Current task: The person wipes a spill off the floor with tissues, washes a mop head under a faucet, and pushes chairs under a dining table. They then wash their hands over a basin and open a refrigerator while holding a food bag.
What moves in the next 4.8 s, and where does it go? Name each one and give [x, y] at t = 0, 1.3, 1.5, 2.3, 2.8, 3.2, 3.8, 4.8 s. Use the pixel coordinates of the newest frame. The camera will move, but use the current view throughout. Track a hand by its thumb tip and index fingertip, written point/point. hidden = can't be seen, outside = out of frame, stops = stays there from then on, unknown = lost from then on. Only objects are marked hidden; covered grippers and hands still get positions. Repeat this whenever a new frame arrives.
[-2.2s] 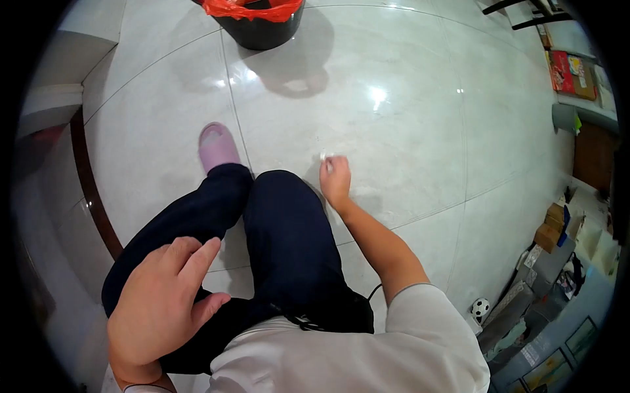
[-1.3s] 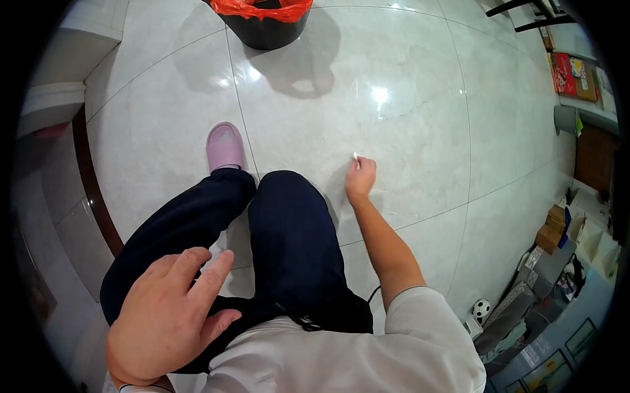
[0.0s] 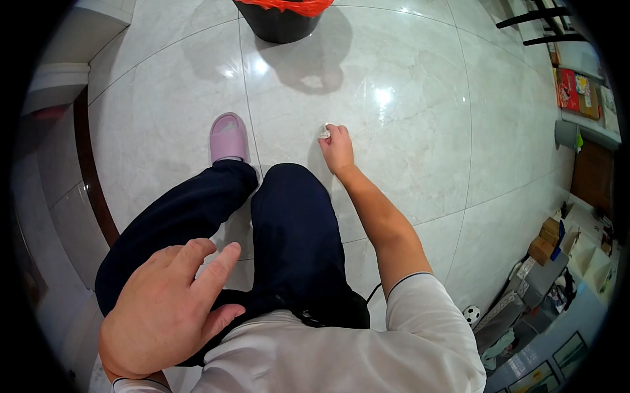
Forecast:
black trash bin with red liner: [282, 16] [282, 16] [282, 16] outside outside outside hidden hidden
left hand: [235, 317]/[233, 250] [235, 315]/[235, 253] [231, 319]/[223, 262] [234, 190]/[233, 148] unknown

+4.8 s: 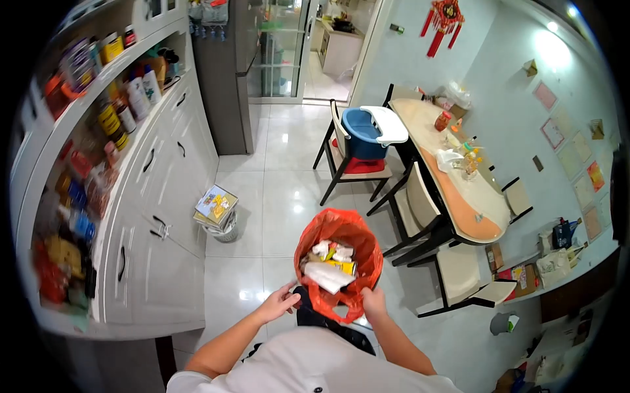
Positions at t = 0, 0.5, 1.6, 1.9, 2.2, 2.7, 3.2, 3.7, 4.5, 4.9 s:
black trash bin with red liner: [339, 263] [318, 134] [323, 50] [327, 48] [335, 46] [342, 40] [339, 35] [330, 30] [295, 34] [282, 38]
left hand: [298, 295]/[300, 287] [287, 192]/[285, 203] [319, 80]/[322, 85] [322, 70]/[324, 71] [330, 64]/[329, 65] [345, 54]/[342, 58] [347, 44]/[344, 46] [344, 36]/[340, 38] [312, 22]/[311, 24] [264, 26]/[260, 25]
right hand: [362, 292]/[358, 286] [340, 148]/[339, 150] [331, 59]/[330, 61] [334, 56]/[333, 58] [342, 53]/[341, 55] [350, 46]/[349, 47] [347, 40]/[346, 40] [337, 34]/[337, 35] [300, 36]/[300, 38] [289, 40]/[289, 41]

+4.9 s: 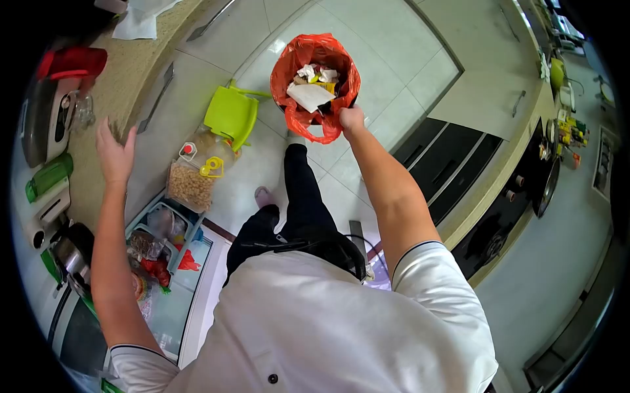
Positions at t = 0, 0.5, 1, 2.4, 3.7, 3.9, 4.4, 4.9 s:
black trash bin with red liner: [315, 84] [304, 75] [289, 82] [359, 19] [353, 3] stops
left hand: [127, 128]/[109, 118] [131, 126]/[112, 115] [130, 131]/[111, 118] [236, 117]/[235, 123] [461, 81]/[453, 75] [431, 102]/[423, 92] [347, 218]/[340, 200] [278, 260]/[278, 250]
right hand: [339, 112]/[339, 105] [318, 95]/[319, 93] [294, 101]/[296, 99] [369, 25]/[369, 27] [507, 75]/[505, 98] [514, 116]/[512, 126] [441, 203]/[452, 195] [326, 209]/[278, 198]

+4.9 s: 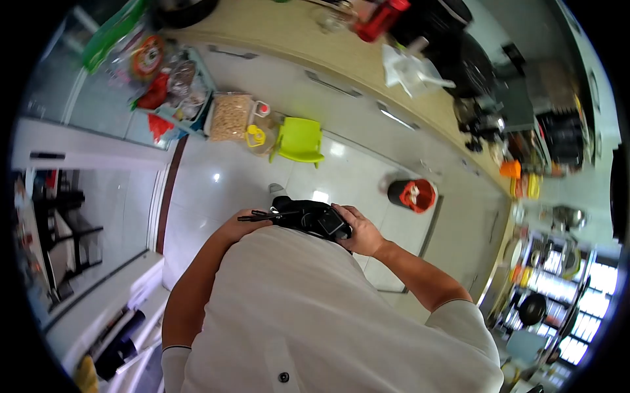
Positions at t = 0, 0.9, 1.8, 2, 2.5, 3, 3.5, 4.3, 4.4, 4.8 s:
flat mop with metal handle: hidden hidden hidden hidden hidden [83, 299] [83, 299] [100, 348] [106, 357] [124, 386]
left hand: [271, 225]/[272, 222] [146, 279]/[151, 275] unknown
right hand: [340, 239]/[337, 206] [199, 252]/[197, 220] [81, 208]/[82, 195] [84, 197]/[85, 181] [71, 224]/[72, 206] [70, 269]/[78, 253] [123, 292]/[126, 295] [136, 341]/[142, 346] [140, 352]/[145, 357] [147, 363]/[152, 365]

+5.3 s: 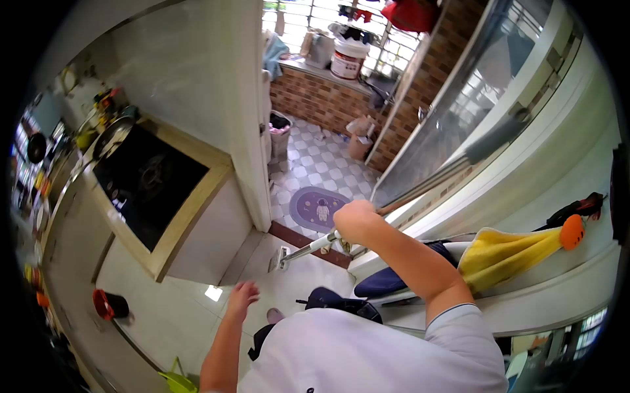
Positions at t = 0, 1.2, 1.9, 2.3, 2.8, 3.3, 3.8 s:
flat mop with metal handle: [349, 230] [351, 47] [313, 3] outside outside outside [219, 12]
left hand: [251, 283]/[254, 284] [350, 100]/[350, 103] [304, 46]/[301, 50] [278, 27]/[276, 30] [239, 28]/[238, 32] [223, 28]/[227, 32] [192, 26]/[194, 26]
right hand: [351, 236]/[348, 230] [375, 75]/[377, 80] [346, 30]/[343, 32] [319, 16]/[315, 17] [268, 14]/[266, 15] [252, 7]/[251, 10] outside/[239, 2]

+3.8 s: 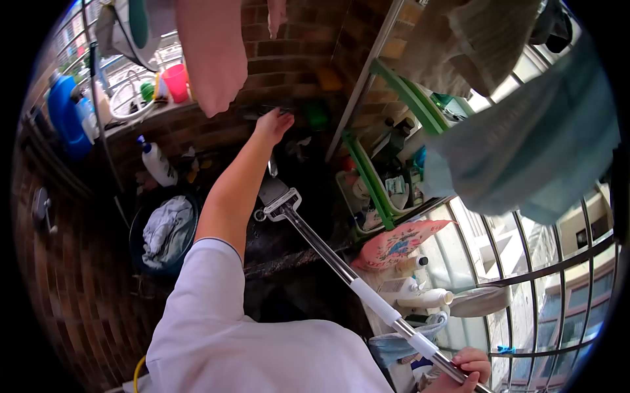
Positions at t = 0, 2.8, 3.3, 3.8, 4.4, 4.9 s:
flat mop with metal handle: [362, 291] [362, 302] [370, 295] [368, 298] [366, 301] [365, 305]
left hand: [278, 107]/[283, 110] [289, 223]/[308, 232] [292, 221]/[308, 228] unknown
right hand: [478, 372]/[467, 366] outside outside unknown

